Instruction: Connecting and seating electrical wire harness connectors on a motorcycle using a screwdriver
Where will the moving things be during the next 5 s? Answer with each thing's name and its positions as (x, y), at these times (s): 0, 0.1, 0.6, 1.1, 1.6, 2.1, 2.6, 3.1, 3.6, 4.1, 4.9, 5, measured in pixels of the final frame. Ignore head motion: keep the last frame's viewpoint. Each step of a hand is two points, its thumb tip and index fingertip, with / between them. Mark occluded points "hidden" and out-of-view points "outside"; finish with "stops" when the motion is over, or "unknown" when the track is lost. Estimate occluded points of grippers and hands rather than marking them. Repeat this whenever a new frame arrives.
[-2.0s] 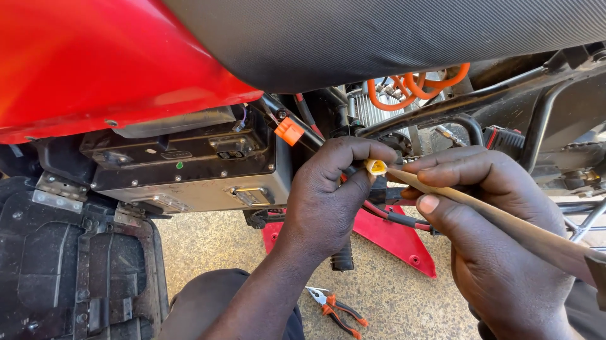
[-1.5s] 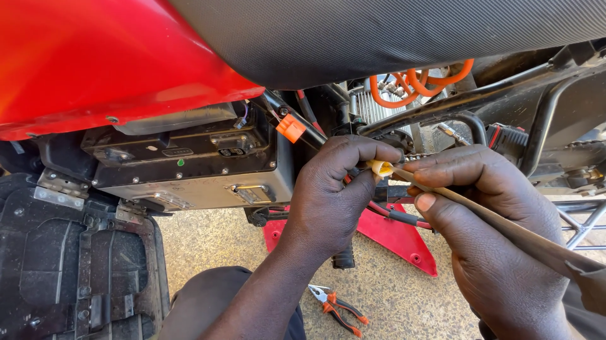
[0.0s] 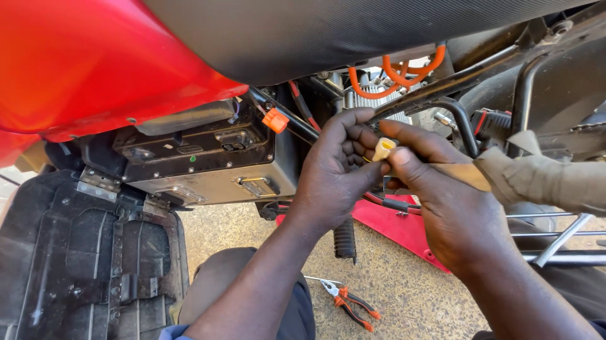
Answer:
knife with rubber-wrapped handle: (492, 176) (488, 176) (487, 161) (490, 165) (458, 170) (418, 174) (402, 174) (416, 170) (416, 172) (411, 169) (432, 166) (442, 182)
cream connector with yellow insert: (383, 149) (382, 148) (386, 143) (391, 147) (390, 149) (349, 160) (334, 162) (353, 153) (349, 157) (347, 155) (364, 147) (362, 159)
left hand: (389, 164)/(372, 112) (389, 164)/(372, 110) (343, 75)/(336, 56) (369, 50)/(352, 67) (367, 59)/(361, 82) (243, 127)/(244, 134) (215, 99)/(216, 80) (211, 103)/(217, 89) (215, 93)/(226, 82) (231, 91)/(235, 80) (207, 98)/(242, 106) (205, 98)/(240, 105)
right hand: (397, 154)/(385, 125) (390, 156)/(376, 130) (396, 146)/(389, 128) (402, 153)/(399, 132) (401, 152)/(394, 134) (357, 165)/(350, 145) (343, 167)/(333, 150) (358, 159)/(352, 140) (356, 160)/(346, 142) (352, 159)/(345, 142) (369, 152)/(363, 135) (375, 159)/(369, 145)

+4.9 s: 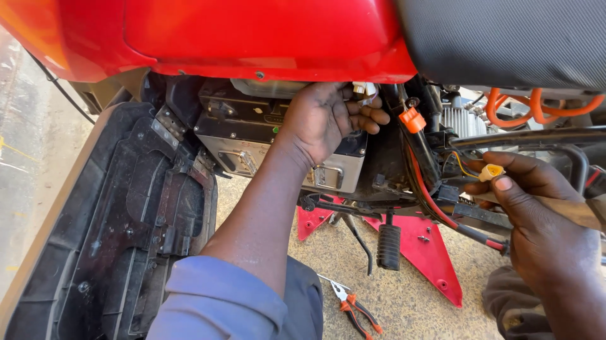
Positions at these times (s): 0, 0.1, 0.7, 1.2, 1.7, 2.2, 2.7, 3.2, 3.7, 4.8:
knife with rubber-wrapped handle: (578, 213) (583, 232) (547, 259) (484, 155) (509, 153) (477, 209) (486, 164) (487, 174) (463, 185) (351, 217)
cream connector with yellow insert: (490, 173) (482, 184) (416, 188) (416, 188) (416, 188) (416, 188) (416, 188) hidden hidden hidden
left hand: (348, 75)/(375, 94) (344, 74)/(372, 93) (346, 78)/(368, 78) (351, 98)/(361, 87) (344, 99)/(350, 89) (347, 92)/(353, 85) (357, 91)/(358, 77) (352, 87)/(358, 78) (352, 85)/(361, 76) (352, 81)/(360, 78)
right hand: (498, 179)/(491, 160) (499, 188)/(493, 172) (472, 200)/(444, 185) (458, 160)/(468, 146) (408, 170)/(407, 165) (387, 173)/(391, 161) (409, 124)/(409, 112) (402, 130)/(399, 116) (387, 131)/(373, 124) (352, 137)/(356, 126)

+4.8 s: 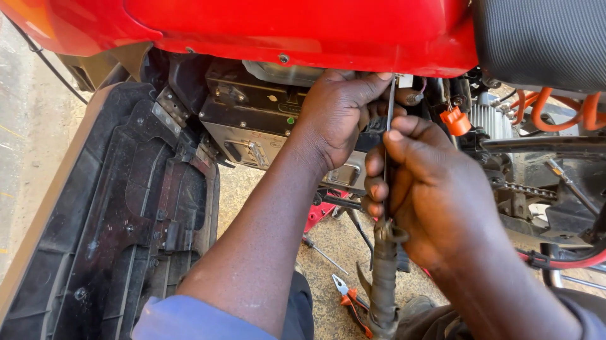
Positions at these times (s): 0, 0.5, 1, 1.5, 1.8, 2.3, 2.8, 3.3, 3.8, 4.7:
knife with rubber-wrapped handle: (385, 231) (392, 234) (393, 232) (399, 231) (428, 230) (418, 235) (414, 233) (422, 231) (446, 227) (412, 230)
right hand: (391, 139)/(396, 127) (398, 145)/(391, 93) (398, 142)/(392, 89) (401, 139)/(391, 101) (414, 136)/(389, 101) (409, 142)/(384, 108) (406, 141)/(379, 105) (410, 139)/(383, 107) (422, 139)/(397, 110) (406, 139)/(385, 103)

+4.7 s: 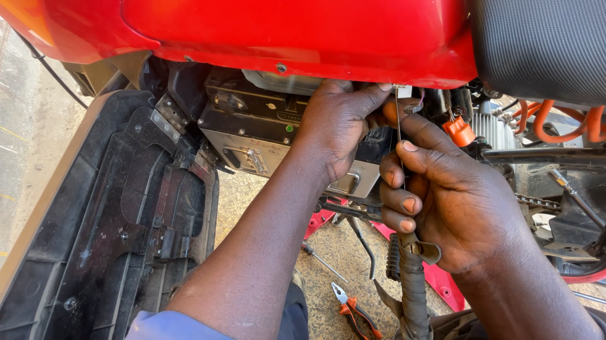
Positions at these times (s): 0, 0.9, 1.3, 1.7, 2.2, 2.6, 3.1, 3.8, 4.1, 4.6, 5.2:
knife with rubber-wrapped handle: (409, 244) (441, 241) (396, 247) (397, 247) (397, 246) (417, 243) (436, 244) (405, 248) (409, 245) (400, 240) (409, 242)
left hand: (394, 83)/(397, 75) (390, 84)/(394, 80) (392, 82)/(396, 71) (392, 84)/(398, 69) (393, 83)/(397, 71) (393, 84)/(396, 71) (393, 83)/(397, 74) (393, 77)/(402, 64) (392, 80)/(398, 66) (392, 80)/(398, 73) (395, 80)/(401, 65)
right hand: (403, 150)/(383, 113) (413, 149)/(389, 119) (394, 149)/(381, 112) (394, 149)/(379, 112) (396, 148)/(381, 112) (402, 147)/(382, 116) (413, 148)/(387, 117) (402, 146)/(385, 112) (396, 147)/(383, 118) (399, 147)/(374, 130) (395, 151)/(377, 127)

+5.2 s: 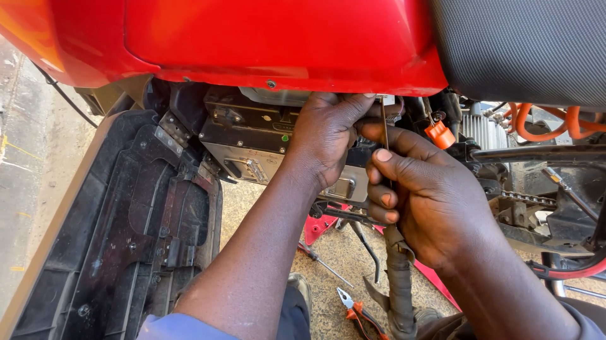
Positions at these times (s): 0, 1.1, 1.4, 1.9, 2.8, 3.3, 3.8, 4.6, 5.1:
knife with rubber-wrapped handle: (395, 241) (392, 244) (391, 244) (389, 238) (380, 241) (383, 239) (383, 242) (380, 237) (380, 237)
right hand: (377, 156)/(361, 134) (377, 157)/(362, 135) (375, 157)/(362, 135) (387, 147)/(360, 127) (379, 152)/(359, 130) (378, 150)/(360, 132) (376, 152)/(359, 135) (382, 147)/(357, 130) (385, 146)/(357, 131)

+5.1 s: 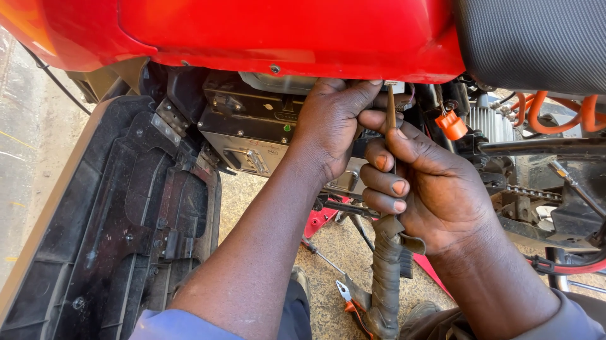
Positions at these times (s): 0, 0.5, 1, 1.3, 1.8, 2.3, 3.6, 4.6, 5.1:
knife with rubber-wrapped handle: (388, 229) (386, 232) (394, 230) (384, 237) (392, 247) (398, 245) (396, 242) (399, 237) (397, 236)
left hand: (381, 77)/(388, 74) (381, 81)/(388, 79) (385, 80)/(390, 66) (382, 83)/(384, 78) (387, 84)/(392, 86) (389, 86)/(398, 83) (389, 82)/(397, 83) stops
right hand: (395, 135)/(365, 119) (387, 141)/(363, 125) (377, 141)/(367, 127) (384, 145)/(364, 136) (382, 152)/(368, 144) (391, 148)/(377, 140) (385, 151)/(377, 143) (389, 142)/(375, 137) (403, 135)/(372, 128)

